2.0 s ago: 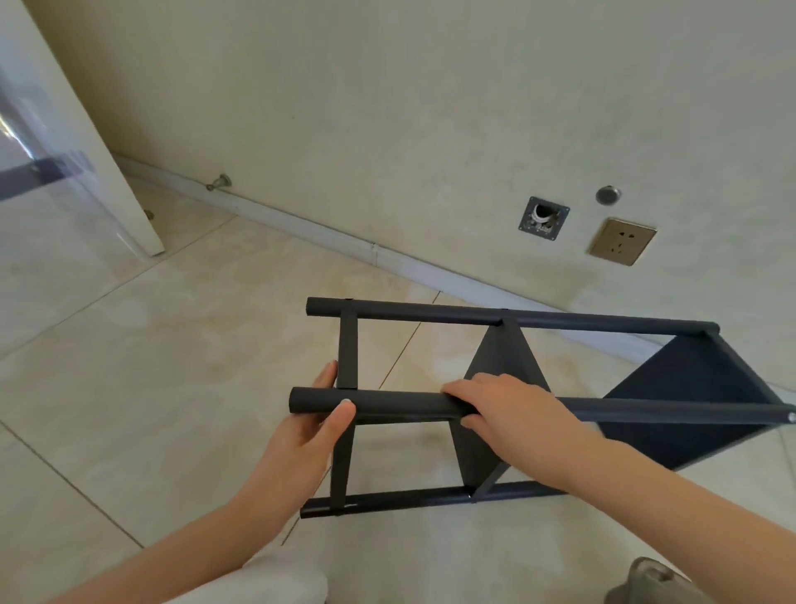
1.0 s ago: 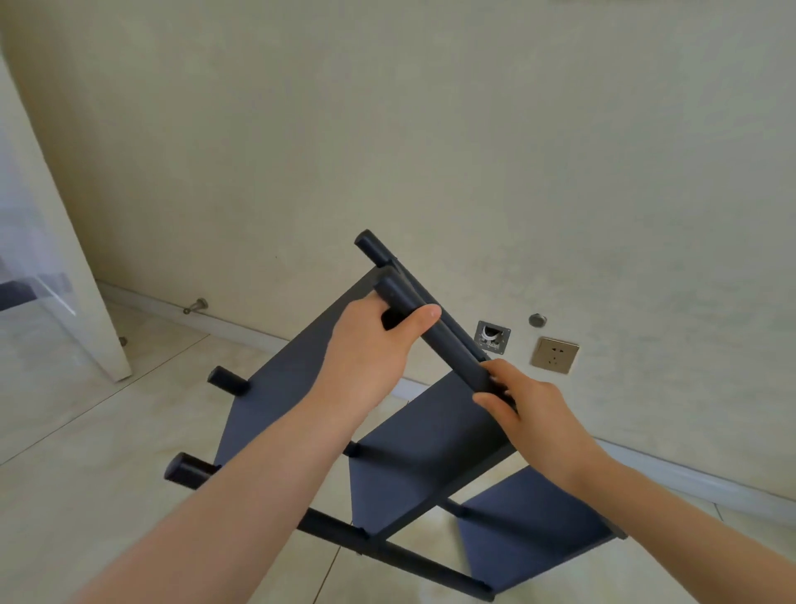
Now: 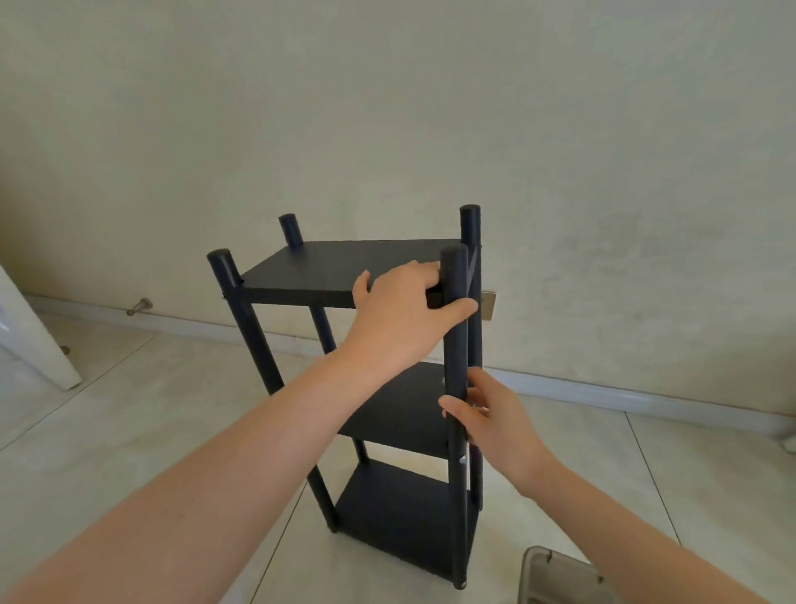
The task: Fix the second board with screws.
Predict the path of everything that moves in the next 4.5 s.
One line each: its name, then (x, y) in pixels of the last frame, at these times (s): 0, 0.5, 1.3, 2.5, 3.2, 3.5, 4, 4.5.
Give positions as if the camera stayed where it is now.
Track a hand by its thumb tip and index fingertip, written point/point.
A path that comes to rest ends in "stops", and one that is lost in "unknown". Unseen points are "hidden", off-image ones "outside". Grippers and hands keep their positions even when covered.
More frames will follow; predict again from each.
black three-tier shelf rack: (398, 408) (378, 442) (395, 449) (398, 426) (406, 433) (422, 424) (408, 422) (424, 414)
left hand: (475, 288)/(467, 286) (428, 346)/(425, 313) (421, 381)/(426, 339) (320, 318)/(323, 269) (289, 321)/(311, 300) (286, 320)/(306, 294) (307, 339)/(292, 291) (376, 456)/(380, 401)
right hand: (440, 394)/(446, 376) (403, 446)/(401, 426) (483, 377)/(490, 360) (430, 403)/(442, 382) (379, 427)/(386, 407) (363, 439)/(359, 419) (439, 406)/(436, 405) (510, 352)/(526, 351)

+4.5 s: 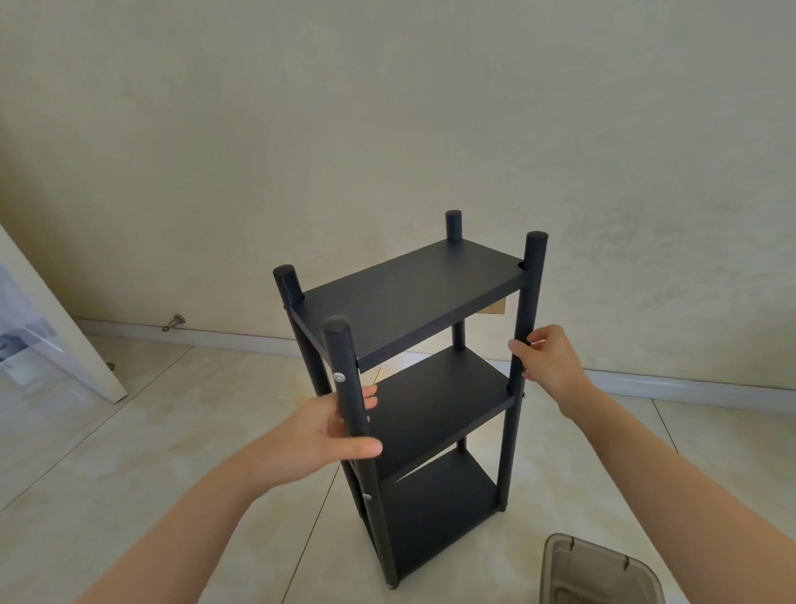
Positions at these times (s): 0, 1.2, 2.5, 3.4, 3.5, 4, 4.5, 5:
black three-tier shelf rack: (429, 405) (415, 420) (430, 434) (438, 444) (438, 440) (439, 447) (433, 449) (435, 453)
translucent gray plastic box: (599, 579) (599, 579) (599, 579) (599, 579) (599, 579) (599, 579) (599, 579) outside
left hand: (383, 444)/(384, 393) (325, 303)/(324, 324) (411, 354)/(430, 335) (473, 356)/(493, 354) (473, 361)/(490, 360) (475, 368)/(491, 361) (468, 369)/(478, 359) (471, 371)/(478, 362)
right hand: (512, 341)/(529, 340) (507, 398)/(507, 374) (447, 434)/(456, 412) (496, 352)/(487, 315) (492, 357)/(482, 316) (494, 358)/(489, 337) (558, 473)/(551, 483) outside

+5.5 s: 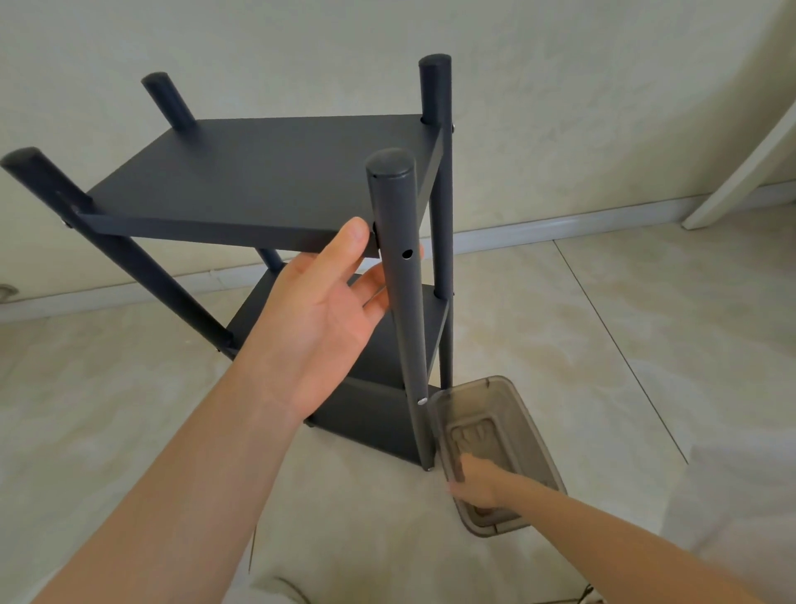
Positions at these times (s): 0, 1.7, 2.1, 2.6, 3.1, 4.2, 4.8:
black three-tier shelf rack: (348, 334) (361, 318) (341, 325) (343, 334) (338, 332) stops
silver screw: hidden hidden hidden (405, 391) (421, 278) (414, 261) (412, 252)
left hand: (363, 227)/(380, 219) (369, 217)/(390, 222) (371, 223)/(397, 214) (366, 224)/(393, 214) (365, 214)/(401, 215) (375, 203)/(402, 215) (369, 206)/(405, 206)
right hand: (447, 480)/(461, 462) (502, 490)/(496, 474) (452, 428)/(447, 427) (422, 380)/(400, 390) (447, 294)/(412, 270) (394, 270)/(413, 263) (398, 256)/(403, 254)

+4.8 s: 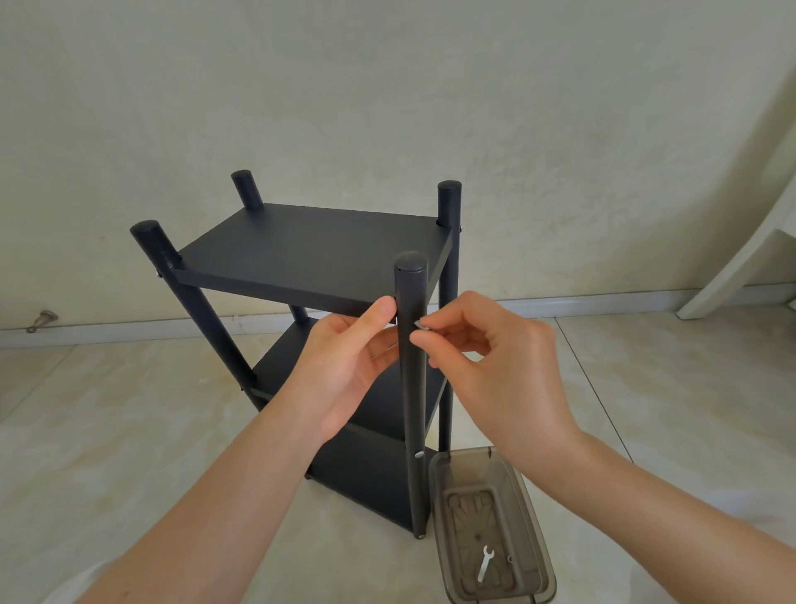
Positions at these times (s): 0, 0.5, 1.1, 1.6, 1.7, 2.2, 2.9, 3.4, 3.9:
black three-tier shelf rack: (361, 379) (361, 378) (362, 379) (362, 380) (363, 381) (366, 380) (366, 382) (372, 381) (370, 393)
left hand: (394, 292)/(420, 293) (394, 290)/(421, 294) (395, 289)/(422, 297) (394, 289)/(419, 292) (394, 291)/(417, 294) (398, 288)/(418, 298) (429, 325)/(408, 284) (422, 318)/(412, 290) (420, 312)/(406, 291)
right hand: (412, 330)/(416, 329) (408, 329)/(419, 328) (416, 326)/(419, 329) (417, 318)/(433, 304) (419, 314)/(438, 280) (417, 311)/(404, 270) (418, 321)/(409, 276) (449, 306)/(436, 262) (496, 477)/(506, 490)

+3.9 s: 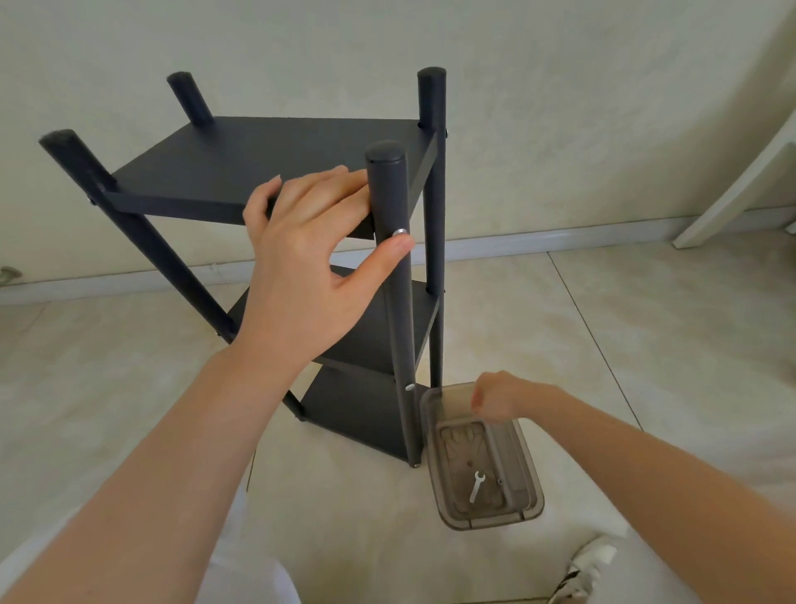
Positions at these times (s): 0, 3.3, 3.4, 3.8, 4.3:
black three-tier shelf rack: (346, 324) hidden (371, 293) (370, 300) (341, 313)
translucent gray plastic box: (480, 456) (480, 456) (480, 456) (480, 456) (495, 437)
silver screw: (400, 234) hidden (392, 254) (396, 238) (402, 241)
right hand: (487, 408)/(497, 420) (513, 453)/(504, 454) (505, 446)/(501, 445) (477, 390)/(474, 399) (468, 451)/(472, 472)

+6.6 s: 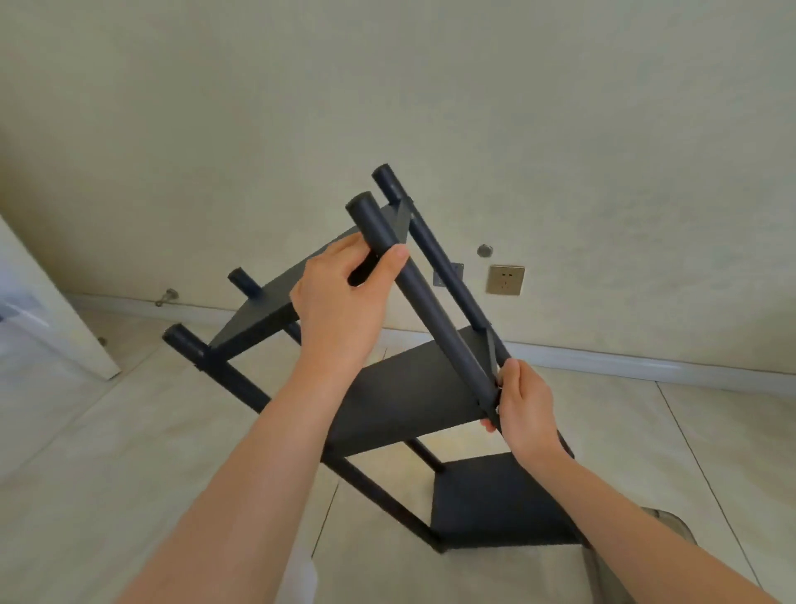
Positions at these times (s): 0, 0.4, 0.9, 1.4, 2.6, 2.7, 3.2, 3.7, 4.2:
black three-tier shelf rack: (404, 396) (362, 422) (368, 432) (373, 429) (352, 429) (353, 428) (352, 425) (353, 428) (360, 427)
silver screw: hidden hidden hidden (262, 470) (262, 474) (265, 476) (265, 493) (266, 502) (267, 506)
left hand: (400, 246)/(405, 255) (241, 344)/(255, 348) (244, 448)/(256, 445) (263, 470)/(274, 463) (265, 474)/(247, 484) (270, 480)/(253, 486) (273, 497)/(247, 499) (274, 500)/(253, 487) (278, 496)/(273, 450)
right hand: (507, 366)/(493, 385) (431, 366)/(425, 386) (401, 409)/(403, 397) (398, 401)/(403, 407) (247, 387)/(263, 396) (247, 387)/(263, 396) (244, 393)/(259, 402) stops

